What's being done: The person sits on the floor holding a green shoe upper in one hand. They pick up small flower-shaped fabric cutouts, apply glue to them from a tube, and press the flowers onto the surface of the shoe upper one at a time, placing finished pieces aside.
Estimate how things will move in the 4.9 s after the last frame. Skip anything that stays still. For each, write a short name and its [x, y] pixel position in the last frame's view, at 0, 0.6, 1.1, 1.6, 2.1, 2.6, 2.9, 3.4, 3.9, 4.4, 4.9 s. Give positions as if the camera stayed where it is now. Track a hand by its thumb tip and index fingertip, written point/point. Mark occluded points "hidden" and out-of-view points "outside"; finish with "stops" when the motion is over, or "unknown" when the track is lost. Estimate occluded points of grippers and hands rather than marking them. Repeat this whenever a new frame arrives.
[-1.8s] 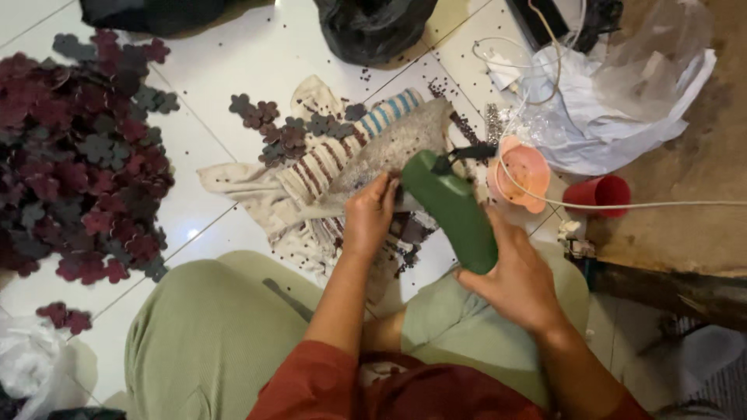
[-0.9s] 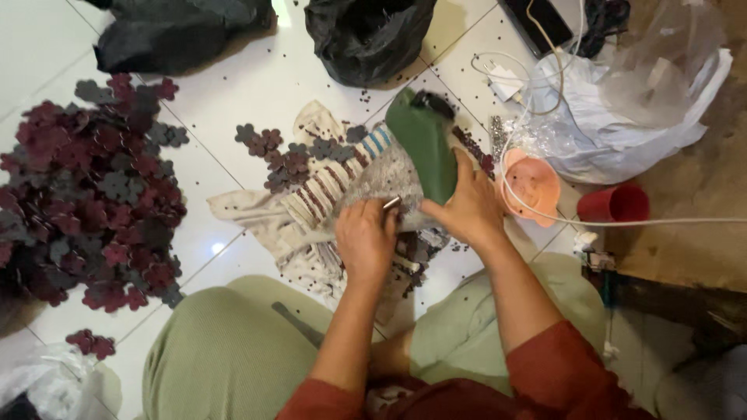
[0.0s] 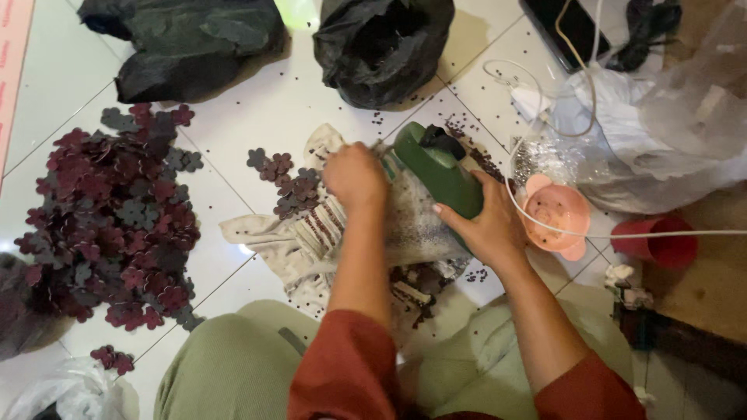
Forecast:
green plastic shoe last: [439, 169] [444, 183] [442, 182] [438, 181] [437, 179] [440, 192] [535, 223] [420, 274] [415, 272] outside [449, 279]
thin metal punch: [377, 198] [406, 246] [376, 242] [385, 240] [394, 241] [404, 254] hidden hidden hidden hidden hidden
left hand: [365, 153]/[362, 157] [414, 252]/[407, 248] [382, 239]/[383, 227] [388, 236]/[392, 223] [399, 243]/[403, 241] [408, 257]/[409, 249] [403, 264]/[404, 252] [397, 265]/[394, 261] [393, 265]/[391, 259] [391, 262]/[388, 248] [388, 263]/[386, 249]
right hand: [437, 211]/[478, 171] [442, 226]/[485, 184] [440, 227]/[482, 186] [437, 225]/[478, 184] [436, 224]/[480, 183] [443, 256]/[484, 194] [455, 345]/[474, 279] [423, 349]/[467, 272] [420, 348]/[452, 272] outside/[527, 334] [430, 382]/[460, 290]

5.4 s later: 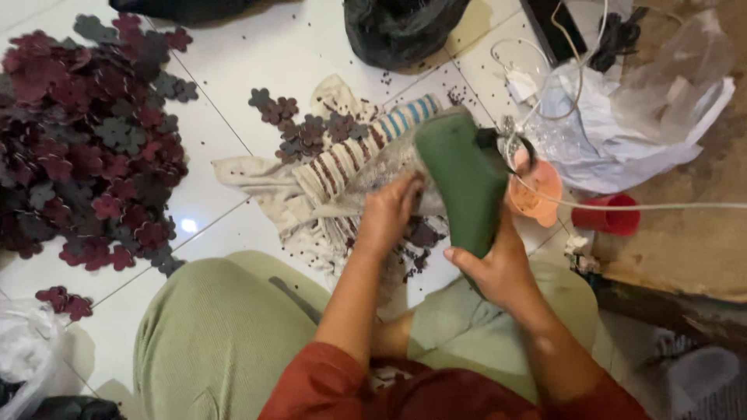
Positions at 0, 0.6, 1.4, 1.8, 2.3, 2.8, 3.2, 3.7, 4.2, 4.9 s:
green plastic shoe last: [465, 182] [454, 217] [474, 169] [439, 116] [442, 103] stops
thin metal punch: hidden [400, 171] [412, 185] [383, 156] [367, 99] [356, 90] [333, 86] [348, 87] [362, 88] hidden
left hand: [415, 186]/[417, 174] [408, 180]/[410, 167] [413, 198]/[404, 184] [388, 162]/[378, 158] [373, 103]/[361, 102] [364, 97]/[352, 87] [349, 96]/[330, 96] [362, 99]/[354, 94] [370, 93]/[359, 93] [288, 50]/[291, 47]
right hand: [451, 252]/[485, 192] [457, 274]/[491, 207] [459, 222]/[492, 173] [435, 175]/[475, 114] [441, 156]/[476, 101] stops

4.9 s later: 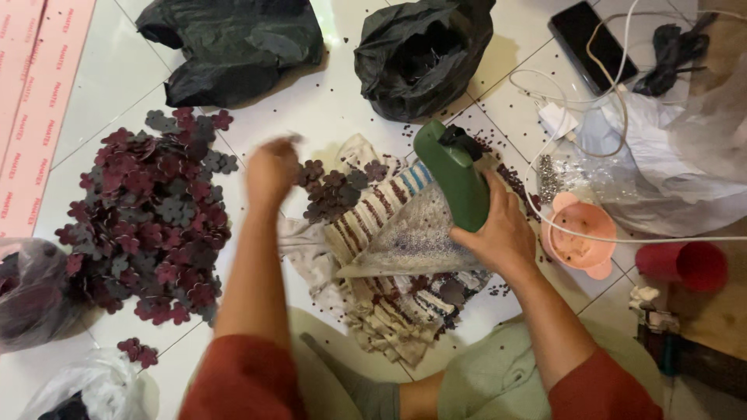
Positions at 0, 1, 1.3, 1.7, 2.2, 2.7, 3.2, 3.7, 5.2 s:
green plastic shoe last: [454, 174] [458, 178] [458, 179] [457, 180] [456, 179] [456, 176] [455, 176] [456, 177] [441, 275]
thin metal punch: hidden [421, 243] [388, 223] [406, 243] [401, 242] [399, 239] [396, 237] [406, 243] hidden
left hand: [291, 144]/[296, 138] [430, 253]/[422, 236] [404, 224]/[405, 215] [411, 243]/[407, 231] [400, 235]/[397, 214] [153, 120]/[131, 109] [403, 237]/[395, 217] [410, 243]/[409, 239] [415, 269]/[419, 260]
right hand: [454, 233]/[491, 170] [459, 236]/[497, 175] [458, 239]/[497, 176] [458, 239]/[496, 176] [456, 239]/[494, 175] [456, 236]/[494, 172] [456, 236]/[495, 174] [456, 236]/[495, 175] [459, 350]/[486, 266]

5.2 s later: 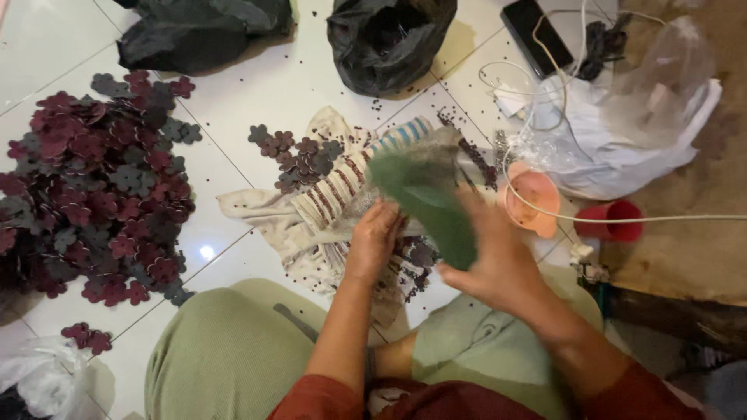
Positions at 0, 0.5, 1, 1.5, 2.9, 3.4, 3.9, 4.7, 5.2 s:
green plastic shoe last: [430, 208] [645, 150] [471, 183] [437, 199] [431, 142] [431, 134] stops
thin metal punch: hidden hidden hidden hidden [389, 207] hidden hidden [387, 223] hidden
left hand: [399, 216]/[403, 207] [401, 214]/[401, 202] [400, 215]/[400, 202] [397, 216]/[399, 204] [397, 212]/[391, 201] [428, 189]/[441, 208] [494, 248]/[501, 250] [400, 213]/[407, 199] [410, 200]/[405, 188]
right hand: [447, 274]/[469, 196] [502, 282]/[544, 184] [483, 282]/[505, 197] [449, 270]/[477, 199] [426, 199]/[467, 143] [431, 188]/[465, 132] stops

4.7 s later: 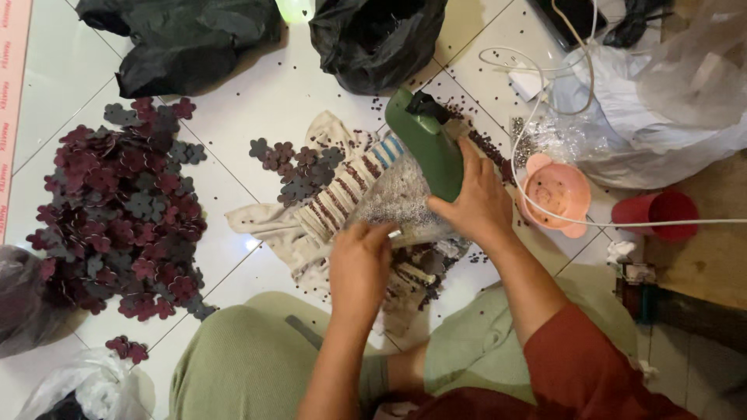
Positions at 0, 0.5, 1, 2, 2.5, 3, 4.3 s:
green plastic shoe last: [427, 145] [423, 141] [427, 122] [430, 112] [433, 113] [432, 115] [431, 121]
thin metal punch: [393, 233] hidden hidden [398, 265] stops
handful of dark flower cutouts: hidden hidden hidden hidden hidden outside [364, 176]
left hand: [386, 241]/[394, 225] [398, 224]/[394, 210] outside [392, 11]/[392, 11] [391, 21]/[390, 13] outside [363, 164]/[366, 137]
right hand: [430, 202]/[467, 136] [427, 199]/[463, 131] [428, 177]/[464, 109] [430, 166]/[466, 99] [432, 166]/[468, 102] [432, 170]/[468, 104] [431, 181]/[467, 119]

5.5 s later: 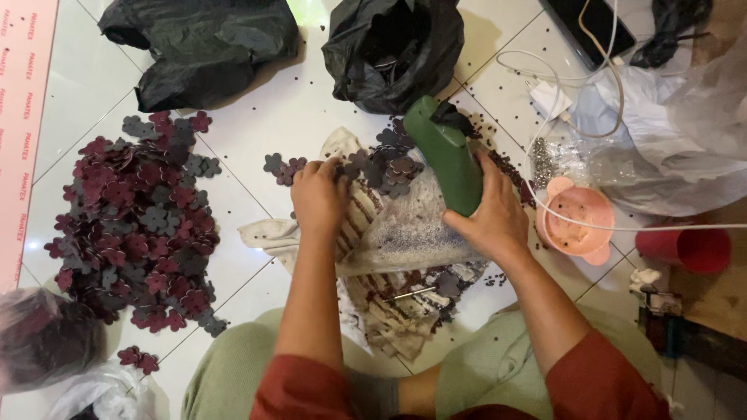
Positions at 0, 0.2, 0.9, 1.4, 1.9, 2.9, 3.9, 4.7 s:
small cluster of grey and maroon flower cutouts: [298, 175] [297, 174] [308, 184] [299, 173] [294, 158] [272, 172] [263, 181] [263, 181]
maroon flower cutout: hidden hidden hidden hidden [306, 186] [306, 186] [327, 173] [405, 232]
left hand: [345, 173]/[341, 156] [348, 180]/[341, 164] [335, 202]/[289, 172] [320, 182]/[275, 147] [313, 164]/[246, 125] [290, 169]/[273, 150] [343, 170]/[339, 154] [412, 243]/[411, 210]

